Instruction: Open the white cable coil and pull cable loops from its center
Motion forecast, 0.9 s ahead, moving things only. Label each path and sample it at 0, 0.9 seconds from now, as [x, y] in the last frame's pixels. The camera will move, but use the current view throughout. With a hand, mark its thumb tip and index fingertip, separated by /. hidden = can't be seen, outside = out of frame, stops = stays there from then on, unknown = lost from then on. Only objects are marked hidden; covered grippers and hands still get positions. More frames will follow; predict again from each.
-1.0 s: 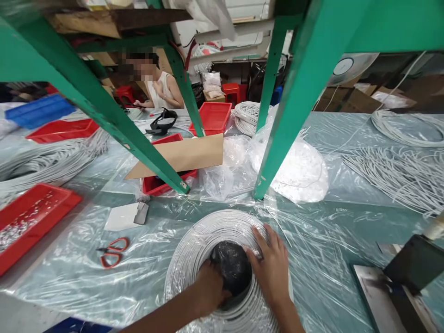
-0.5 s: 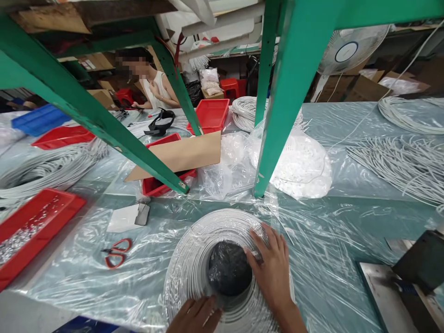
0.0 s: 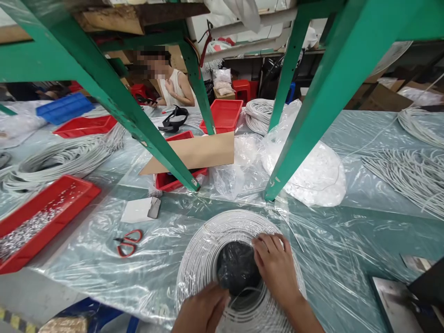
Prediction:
loose white cable strand: [238, 294] [248, 243]
left hand: [223, 295]/[228, 302] [225, 243]/[234, 243]

